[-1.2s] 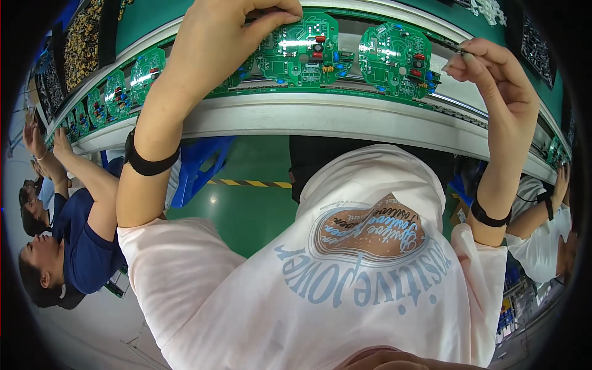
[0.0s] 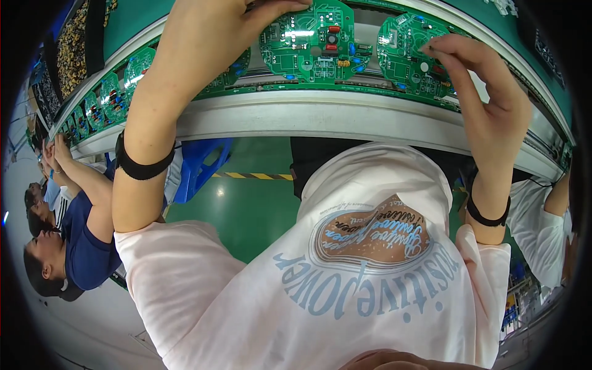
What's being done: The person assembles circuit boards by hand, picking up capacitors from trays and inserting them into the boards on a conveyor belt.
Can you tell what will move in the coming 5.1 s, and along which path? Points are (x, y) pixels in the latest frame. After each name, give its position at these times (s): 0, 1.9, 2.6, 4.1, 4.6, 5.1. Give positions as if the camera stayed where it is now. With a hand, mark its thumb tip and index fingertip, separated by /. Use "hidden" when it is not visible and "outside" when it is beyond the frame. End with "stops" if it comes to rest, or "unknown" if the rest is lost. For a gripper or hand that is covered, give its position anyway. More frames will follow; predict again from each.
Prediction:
small black capacitor: (431, 49) (417, 86) hidden hidden hidden hidden
right hand: (446, 60)/(440, 44) (436, 91)/(430, 83) unknown

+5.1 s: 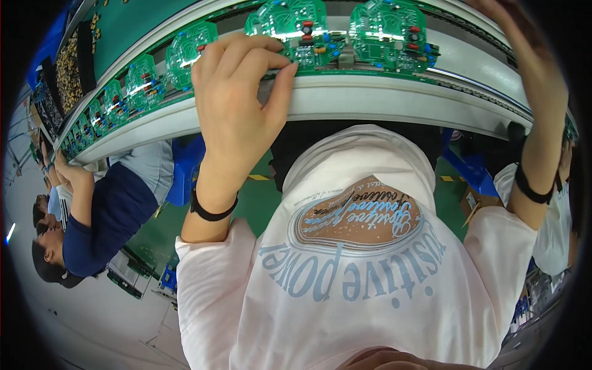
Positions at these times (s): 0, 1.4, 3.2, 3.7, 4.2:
white plastic connector: hidden (429, 45) (403, 46) stops
left hand: (286, 68)/(280, 63) outside (286, 46)/(285, 36) (284, 47)/(286, 35) (293, 46)/(294, 37)

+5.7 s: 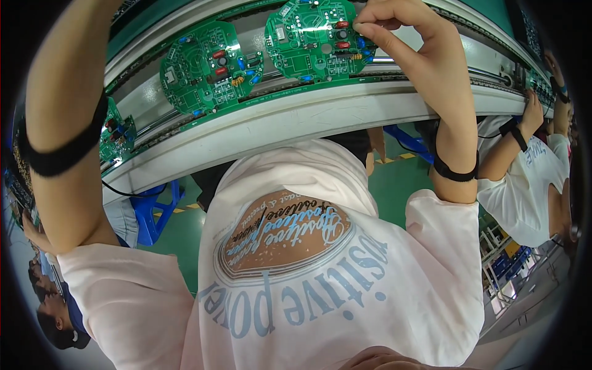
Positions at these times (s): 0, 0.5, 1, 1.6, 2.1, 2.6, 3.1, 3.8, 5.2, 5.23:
green circuit board: (111, 134) (111, 134) (111, 134) hidden hidden hidden hidden hidden (221, 56) (214, 56)
black cylindrical capacitor: (356, 26) (363, 25) (371, 27) (380, 28) hidden hidden hidden hidden hidden hidden
right hand: (362, 32)/(362, 21) (371, 28)/(371, 16) (380, 29)/(379, 13) (395, 35)/(391, 17) (355, 62)/(342, 44) (307, 27)/(292, 8) (315, 31)/(310, 14) (316, 32)/(311, 13) unknown

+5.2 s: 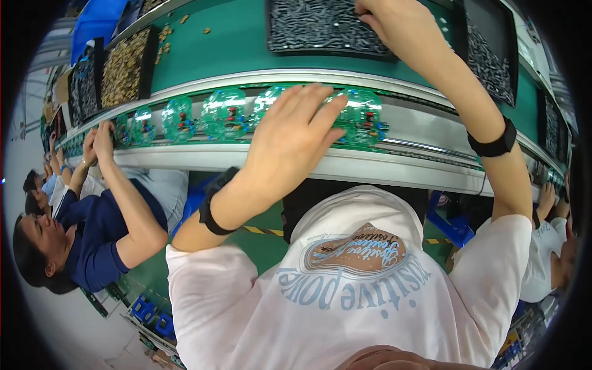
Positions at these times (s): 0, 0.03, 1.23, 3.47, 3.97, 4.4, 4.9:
green circuit board: (356, 118) (354, 117) (388, 123) stops
green circuit board: (276, 111) (273, 110) (320, 119) stops
left hand: (333, 141)/(342, 101) (329, 130)/(339, 90) (346, 5)/outside (312, 96)/(318, 88) (310, 93)/(315, 86) (339, 97)/(340, 81) outside
right hand: (364, 14)/(362, 11) (364, 16)/(362, 13) (410, 109)/(401, 96) unknown

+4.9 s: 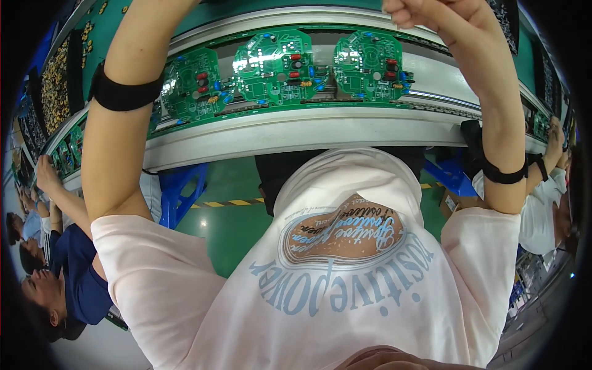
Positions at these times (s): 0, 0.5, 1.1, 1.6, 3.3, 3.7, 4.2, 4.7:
small black capacitor: hidden (402, 44) (370, 84) (366, 87) hidden hidden hidden hidden
left hand: outside outside (226, 55)/(233, 37) (251, 83)/(260, 69) (279, 103)/(281, 94) outside outside outside
right hand: (457, 9)/outside (417, 54)/(406, 36) (388, 84)/(380, 76) (390, 94)/(377, 81) outside outside outside outside

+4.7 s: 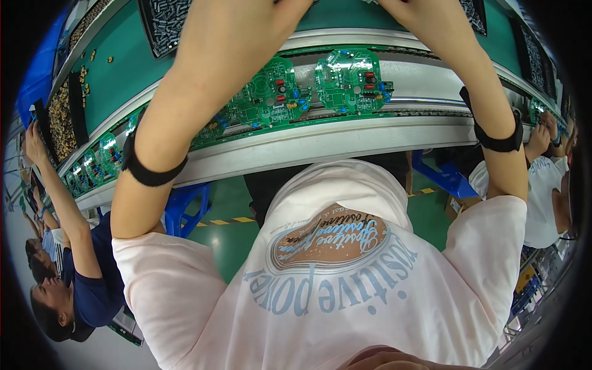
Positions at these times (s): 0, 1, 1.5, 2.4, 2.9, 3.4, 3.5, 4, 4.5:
black cylindrical capacitor: hidden hidden hidden hidden (449, 36) (400, 72) (388, 78) (390, 87) (392, 81)
left hand: outside (238, 92)/(240, 76) (243, 100)/(242, 90) (289, 50)/(292, 35) outside outside outside (315, 66)/(350, 50) (337, 90)/(372, 82)
right hand: outside (348, 84)/(342, 73) unknown

